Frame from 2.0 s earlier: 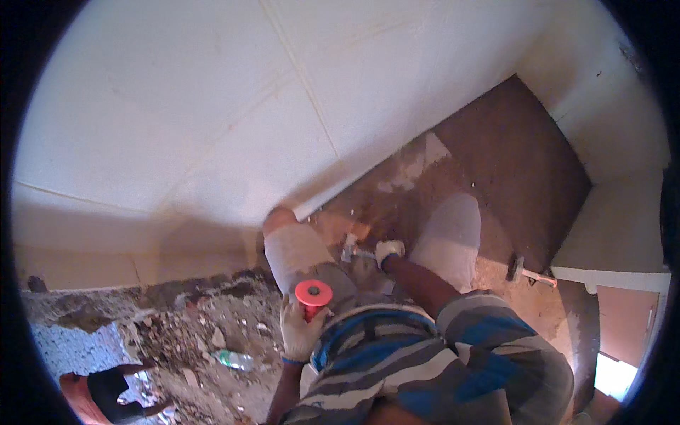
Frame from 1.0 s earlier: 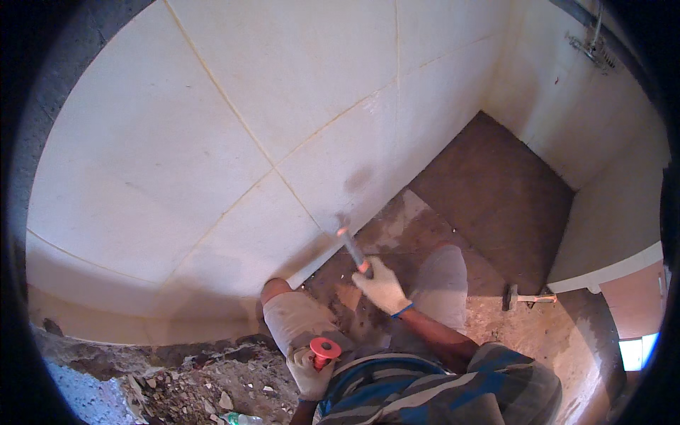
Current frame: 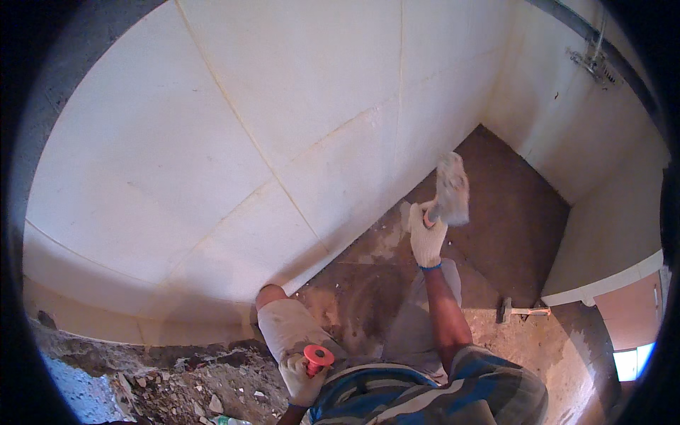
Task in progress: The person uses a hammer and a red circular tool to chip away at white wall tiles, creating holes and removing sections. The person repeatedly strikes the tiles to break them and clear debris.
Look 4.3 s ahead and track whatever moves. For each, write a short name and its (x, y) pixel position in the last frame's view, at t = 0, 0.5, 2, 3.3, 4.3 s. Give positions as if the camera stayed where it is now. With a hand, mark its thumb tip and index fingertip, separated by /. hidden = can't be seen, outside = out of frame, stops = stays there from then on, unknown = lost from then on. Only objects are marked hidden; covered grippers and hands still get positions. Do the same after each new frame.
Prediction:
chisel with red hand guard: (318, 358) (317, 356) (317, 356) (318, 356) (125, 240)
sledge hammer with gray and orange handle: (440, 206) (419, 190) (416, 189) (415, 166) (410, 165)
left hand: (328, 367)/(308, 359) (324, 365)/(308, 357) (326, 366)/(308, 359) (327, 365)/(308, 358) (151, 244)/(138, 236)
right hand: (413, 207)/(416, 209) (406, 210)/(411, 216) (407, 208)/(413, 217) (386, 164)/(387, 172) (396, 186)/(403, 194)

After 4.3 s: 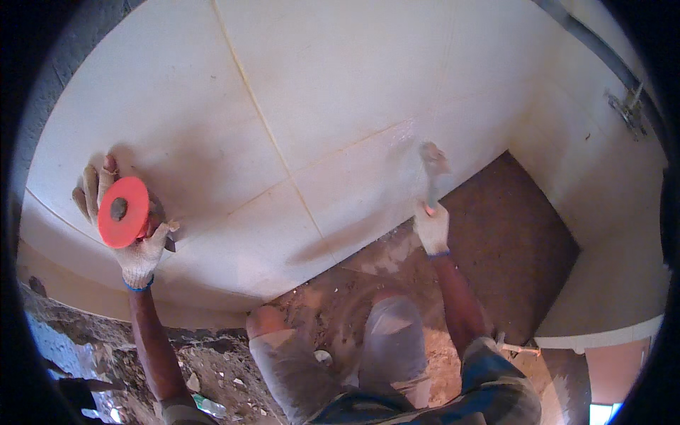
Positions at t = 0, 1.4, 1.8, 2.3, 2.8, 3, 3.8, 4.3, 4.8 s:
chisel with red hand guard: (127, 215) (149, 215) (155, 230) (162, 242) (152, 225) (119, 227) (91, 218) (103, 202) (97, 207)
sledge hammer with gray and orange handle: (432, 184) (449, 209) (479, 222) (458, 237) (573, 371) (549, 330) (508, 280) (455, 209) (449, 203)
left hand: (153, 222)/(141, 212) (198, 243)/(138, 167) (198, 249)/(145, 185) (195, 247)/(148, 200) (194, 236)/(150, 190) (155, 224)/(104, 183) (115, 227)/(92, 173) (130, 208)/(84, 160) (128, 217)/(84, 165)
right hand: (414, 203)/(420, 212) (423, 234)/(423, 247) (427, 188)/(416, 201) (429, 266)/(430, 274) (544, 308)/(508, 300) (518, 268)/(479, 247) (462, 233)/(458, 233) (432, 223)/(428, 229) (411, 183)/(406, 191)

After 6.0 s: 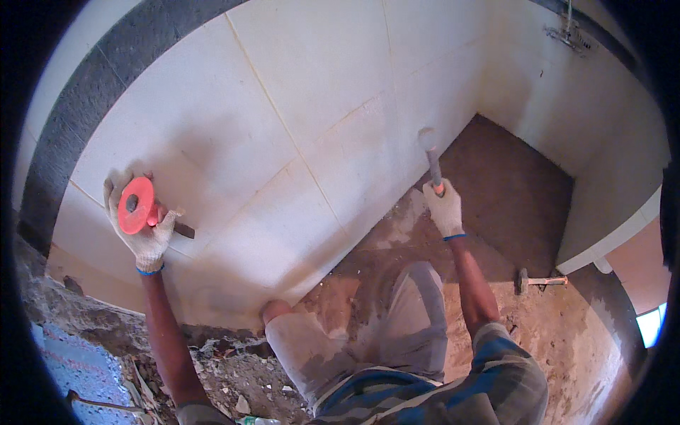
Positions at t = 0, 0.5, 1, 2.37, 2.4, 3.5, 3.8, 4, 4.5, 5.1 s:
chisel with red hand guard: (140, 208) (148, 204) (154, 202) (142, 202) (142, 202) (145, 206) (142, 207) (146, 203) (143, 206) (150, 202)
sledge hammer with gray and orange handle: (433, 165) (432, 134) (409, 186) (447, 147) (455, 138) (425, 148) (406, 139) (407, 147) (491, 154) (421, 180)
left hand: (177, 207)/(123, 174) (187, 209)/(139, 172) (193, 208)/(151, 176) (174, 201)/(129, 168) (172, 199)/(129, 167) (179, 204)/(121, 173) (182, 211)/(122, 172) (179, 202)/(124, 170) (180, 207)/(134, 175) (180, 202)/(135, 168)
right hand: (427, 185)/(431, 189) (400, 142)/(399, 156) (400, 210)/(405, 218) (434, 175)/(435, 175) (438, 168)/(437, 168) (400, 163)/(399, 173) (381, 155)/(380, 168) (396, 172)/(400, 183) (449, 140)/(448, 147) (406, 207)/(409, 214)

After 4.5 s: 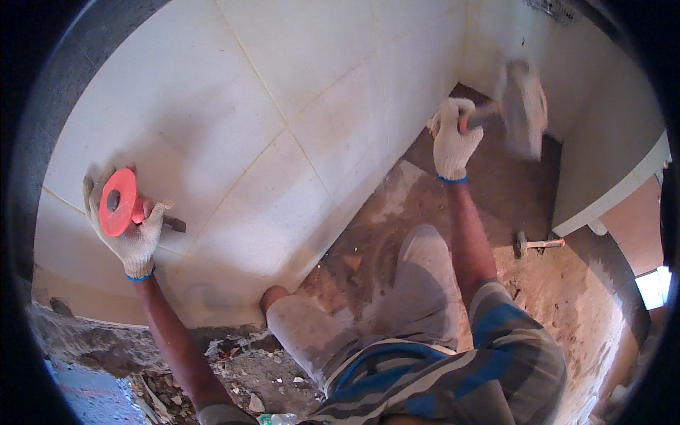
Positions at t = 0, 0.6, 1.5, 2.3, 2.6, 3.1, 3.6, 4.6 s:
chisel with red hand guard: (123, 205) (129, 199) (388, 124) (366, 121) (360, 120) (372, 101) (378, 104) (392, 97)
sledge hammer with gray and orange handle: (489, 114) (413, 148) (490, 263) (452, 250) (442, 235) (419, 184) (430, 168) (438, 153)
left hand: (162, 199)/(110, 172) (162, 194)/(110, 165) (386, 116)/(391, 112) (363, 113)/(366, 107) (356, 111)/(360, 105) (371, 105)/(369, 95) (379, 105)/(377, 94) (391, 93)/(385, 87)
right hand: (445, 101)/(444, 109) (401, 176)/(404, 183) (473, 288)/(475, 277) (441, 283)/(441, 266) (430, 268)/(431, 253) (404, 199)/(409, 199) (409, 184)/(414, 190) (415, 165)/(415, 176)

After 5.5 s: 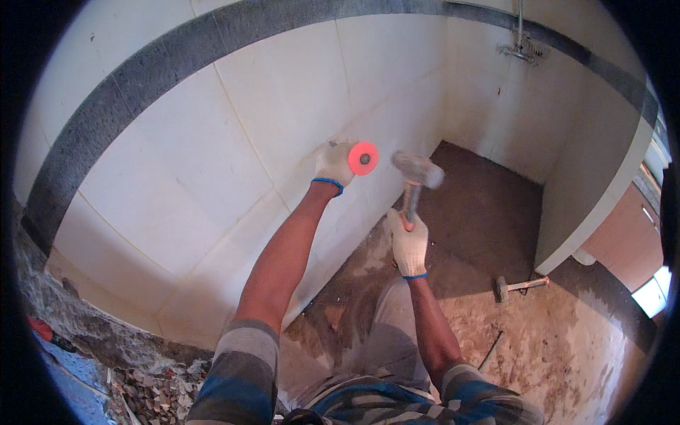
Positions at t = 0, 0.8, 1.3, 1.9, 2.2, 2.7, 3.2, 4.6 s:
sledge hammer with gray and orange handle: (412, 197) (422, 208) (442, 234) (425, 236) (391, 217) (393, 207) (382, 209) (400, 203)
right hand: (392, 212)/(394, 223) (390, 208)/(390, 216) (400, 214)/(399, 218) (386, 219)/(387, 229) (378, 225)/(382, 232) (380, 219)/(384, 228) (374, 224)/(379, 231) (385, 219)/(389, 229)

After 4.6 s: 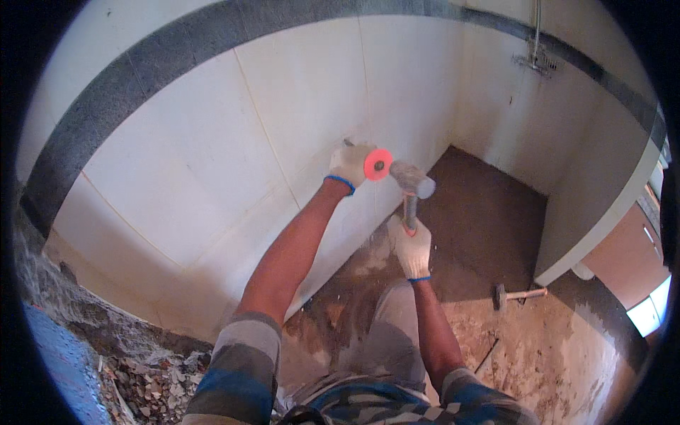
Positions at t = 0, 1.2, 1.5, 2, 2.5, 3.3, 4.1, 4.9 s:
sledge hammer with gray and orange handle: (410, 205) (432, 218) (417, 210) (421, 219) (432, 213) (390, 195) (409, 212) (392, 208)
right hand: (394, 220)/(397, 230) (397, 211)/(394, 223) (396, 220)/(397, 230) (394, 221)/(394, 230) (408, 220)/(411, 234) (376, 213)/(379, 225) (393, 217)/(395, 227) (381, 216)/(382, 219)

